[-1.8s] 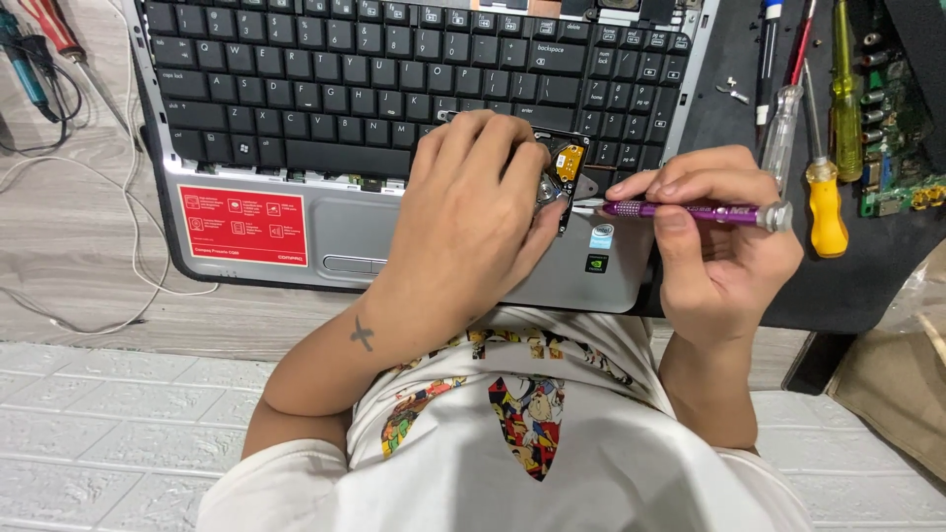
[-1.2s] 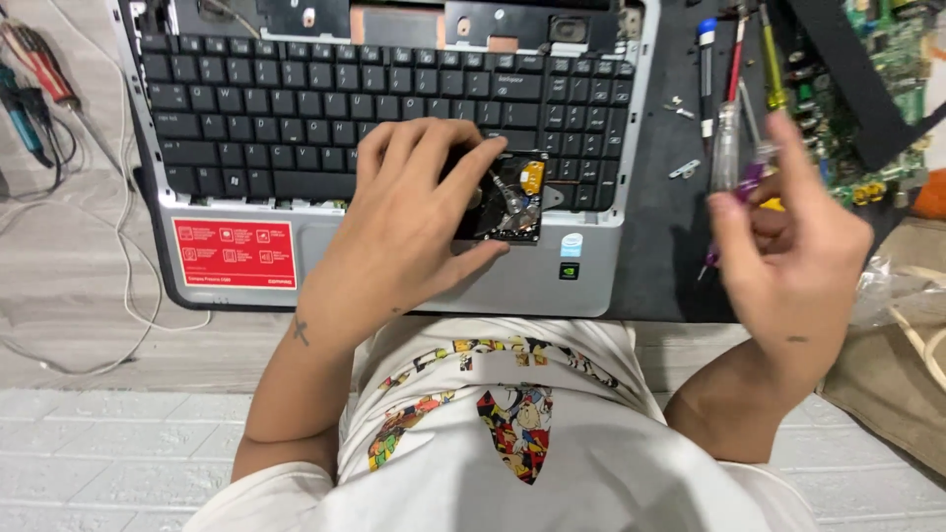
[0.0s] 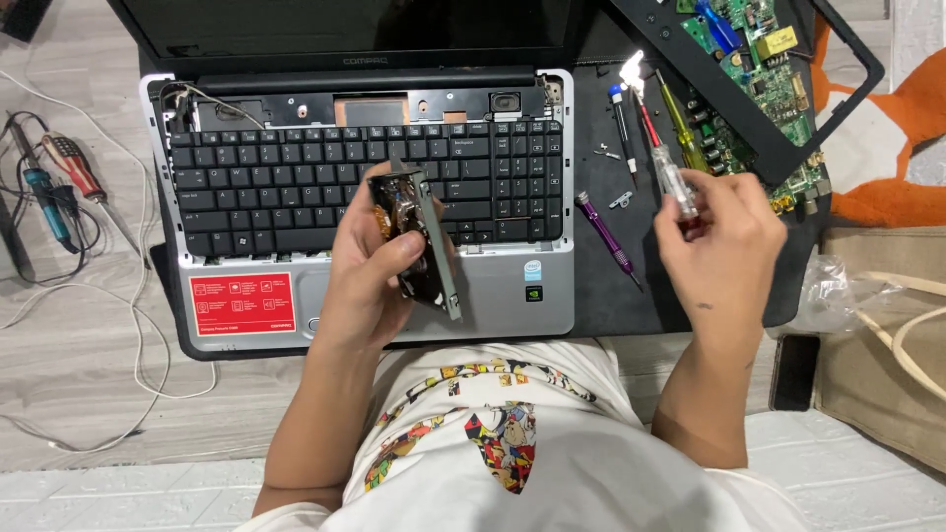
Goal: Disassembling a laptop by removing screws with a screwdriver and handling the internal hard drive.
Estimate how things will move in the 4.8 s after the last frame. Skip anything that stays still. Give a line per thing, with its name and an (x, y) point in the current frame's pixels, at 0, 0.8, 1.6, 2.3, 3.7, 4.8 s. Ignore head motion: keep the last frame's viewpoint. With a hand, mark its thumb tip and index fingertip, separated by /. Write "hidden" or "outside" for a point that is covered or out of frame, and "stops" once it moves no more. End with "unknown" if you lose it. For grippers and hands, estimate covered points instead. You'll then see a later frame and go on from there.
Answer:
opened hard drive: (415, 241) (398, 197) (405, 171) stops
red tester screwdriver with clear handle: (664, 160) (678, 158) (710, 153) (725, 157) (659, 148) (647, 139)
flat shiny metal magnet plate: (633, 69) (629, 82) (670, 49) (679, 50) (634, 125) (642, 145)
left hand: (420, 241)/(410, 179) (408, 202)/(366, 150) (620, 90)/(611, 68) (635, 77)/(664, 50) (627, 135)/(633, 161) (626, 160)/(621, 183)
right hand: (675, 197)/(683, 172) (701, 191)/(701, 174) (725, 193)/(732, 171) (736, 205)/(750, 180) (653, 164)/(675, 152) (640, 167)/(645, 174)

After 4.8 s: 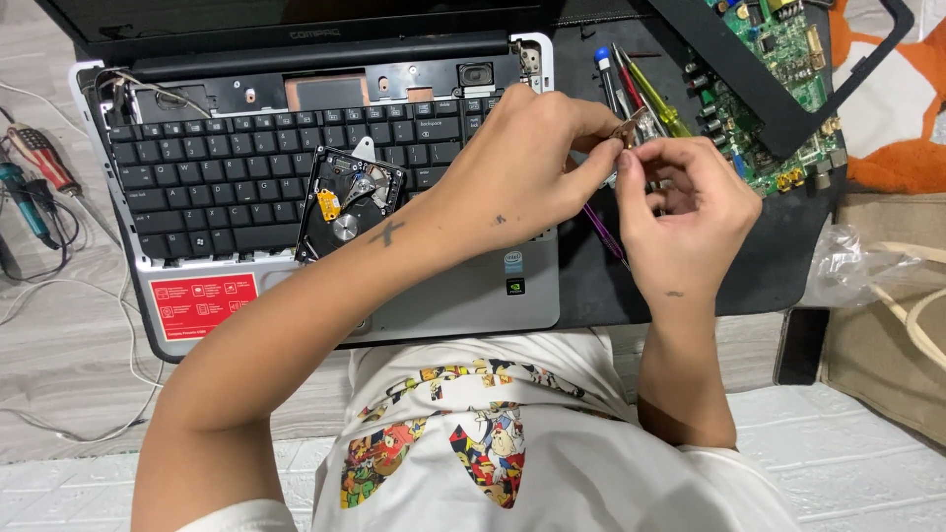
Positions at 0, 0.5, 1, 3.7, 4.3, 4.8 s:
flat shiny metal magnet plate: (628, 126) (633, 89) hidden hidden hidden hidden
left hand: (608, 147)/(603, 172) (615, 131)/(591, 118) (360, 3)/(301, 52) (361, 255)/(325, 195) (381, 228)/(346, 176) (381, 227)/(348, 177)
right hand: (628, 149)/(634, 157) (629, 151)/(634, 149) (699, 130)/(702, 124) (800, 71)/(826, 31) (624, 173)/(626, 155) (620, 185)/(623, 195)

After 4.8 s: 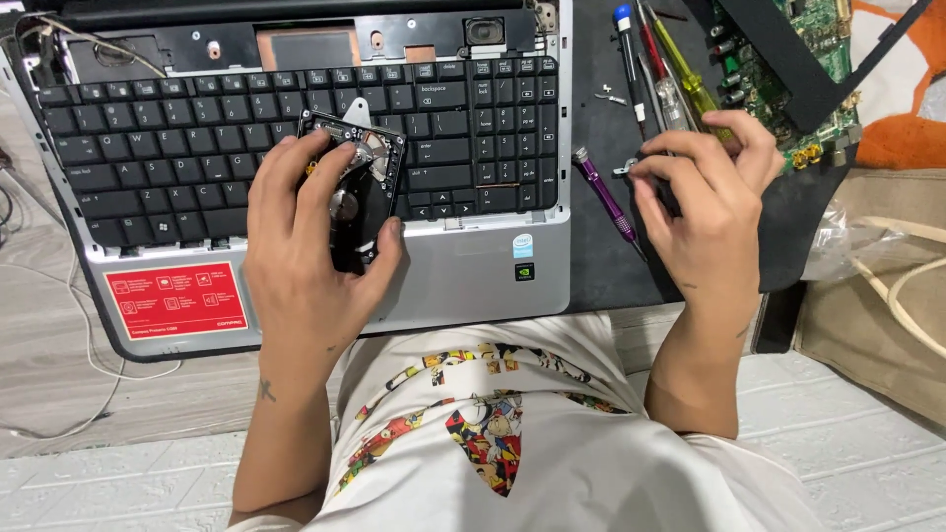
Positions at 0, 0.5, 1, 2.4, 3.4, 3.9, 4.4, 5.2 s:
opened hard drive: (352, 189) (352, 189) (353, 185) (380, 196) (377, 196) (343, 197) (334, 174) (334, 174)
yellow-handled screwdriver: (712, 163) (712, 163) hidden hidden (737, 164) (773, 180) (748, 179) (768, 185)
small metal bracket: (627, 167) (624, 186) (640, 167) stops
left hand: (385, 209)/(347, 152) (388, 208)/(344, 151) (388, 209)/(351, 151) (412, 224)/(377, 169) (413, 222)/(355, 166) (390, 225)/(282, 131) (512, 217)/(495, 126) (751, 137)/(762, 101)
right hand: (641, 161)/(645, 172) (632, 175)/(661, 165) (654, 171)/(653, 149) (679, 153)/(676, 149) (739, 180)/(747, 148) (775, 193)/(785, 162) (747, 193)/(752, 164) (772, 194)/(775, 166)

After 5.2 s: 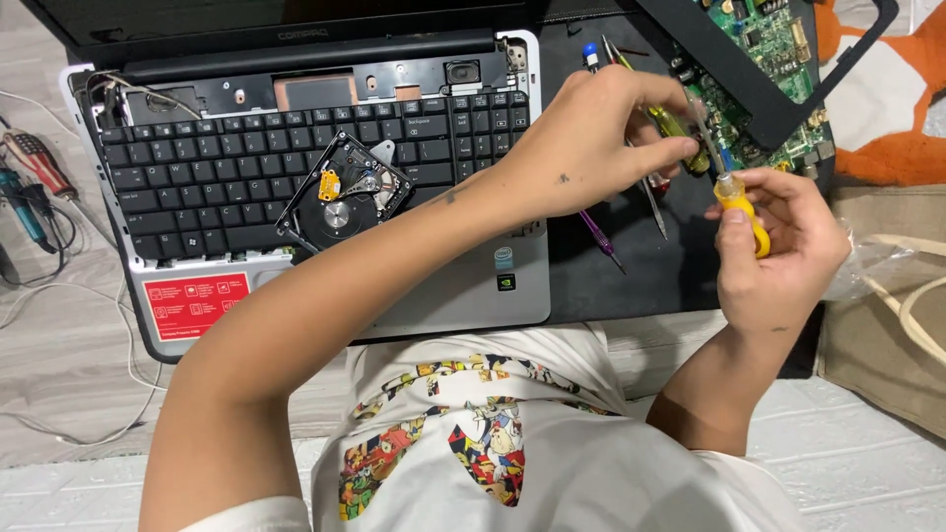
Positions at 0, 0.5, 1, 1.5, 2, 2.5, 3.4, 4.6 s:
opened hard drive: (346, 197) (346, 197) (369, 188) (367, 194) stops
yellow-handled screwdriver: (732, 197) (741, 198) (719, 201) (714, 198) (637, 180) (622, 182) (647, 212) (651, 231)
left hand: (698, 151)/(708, 120) (682, 150)/(712, 130) (414, 204)/(361, 126) (386, 230)/(319, 156) stops
right hand: (738, 205)/(740, 180) (746, 204)/(751, 178) (721, 210)/(728, 182) (717, 208)/(723, 187) (639, 190)/(647, 175) (626, 193)/(632, 178) (654, 220)/(654, 198) (657, 239)/(660, 219)

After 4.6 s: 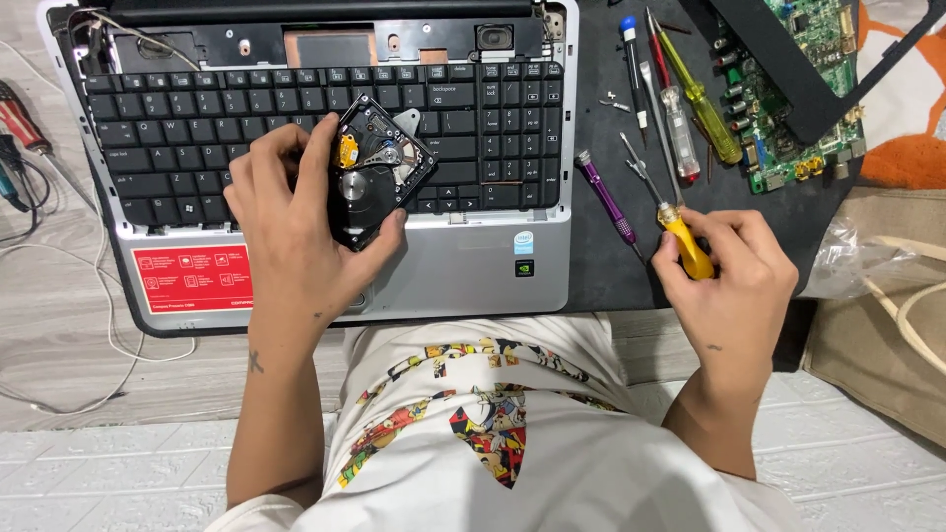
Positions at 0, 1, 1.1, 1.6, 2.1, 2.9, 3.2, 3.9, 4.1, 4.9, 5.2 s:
opened hard drive: (374, 168) (376, 169) (377, 168) (375, 168) (348, 184) (348, 184) (348, 184) (348, 184) (348, 184) (371, 171) (373, 186)
yellow-handled screwdriver: (673, 222) (755, 224) (752, 222) (763, 223) (772, 230) (715, 256) (711, 253) (765, 251) (826, 250) (664, 235) (626, 231)
left hand: (397, 206)/(332, 121) (397, 205)/(330, 120) (396, 205)/(331, 119) (394, 207)/(330, 120) (467, 237)/(439, 141) (584, 214)/(592, 206) (586, 214)/(592, 204) (614, 220)/(613, 220) (631, 223)/(674, 204) (406, 217)/(327, 122) (403, 221)/(341, 131)
right hand: (677, 231)/(683, 210) (760, 239)/(761, 215) (757, 239)/(759, 216) (768, 235)/(771, 216) (778, 246)/(783, 218) (724, 260)/(735, 237) (721, 257)/(731, 234) (765, 258)/(780, 228) (818, 256)/(837, 232) (666, 248)/(703, 226) (623, 253)/(662, 230)

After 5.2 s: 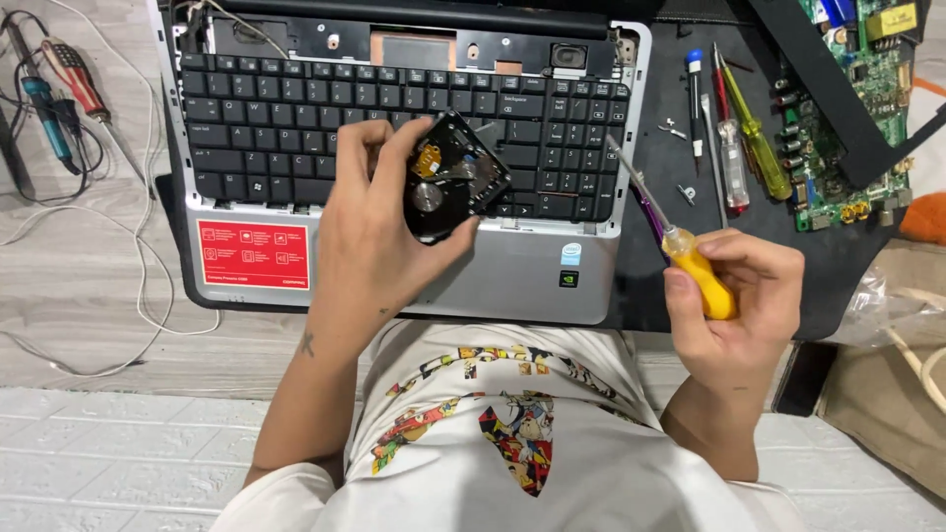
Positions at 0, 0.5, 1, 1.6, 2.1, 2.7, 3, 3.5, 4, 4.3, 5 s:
opened hard drive: (451, 177) (458, 213) (457, 213) (451, 216) (427, 234) (430, 246) (423, 243) (423, 240) (415, 236) (409, 238) (415, 245)
yellow-handled screwdriver: (681, 248) (630, 293) (620, 292) (626, 291) (612, 307) (608, 311) (594, 303) (605, 297) (600, 301) (607, 304) (607, 303)
left hand: (466, 215)/(425, 123) (494, 275)/(436, 159) (495, 275)/(434, 159) (495, 275)/(442, 134) (492, 276)/(432, 184) (490, 284)/(417, 227) (484, 276)/(401, 222) (485, 269)/(400, 221) (482, 263)/(398, 219) (474, 263)/(388, 221) (481, 274)/(392, 232)
right hand: (676, 269)/(718, 250) (641, 298)/(623, 280) (631, 298)/(615, 276) (630, 313)/(602, 265) (616, 331)/(576, 277) (616, 340)/(567, 288) (598, 335)/(554, 284) (626, 309)/(555, 282) (618, 312)/(547, 282) (604, 322)/(556, 271) (587, 320)/(538, 273)

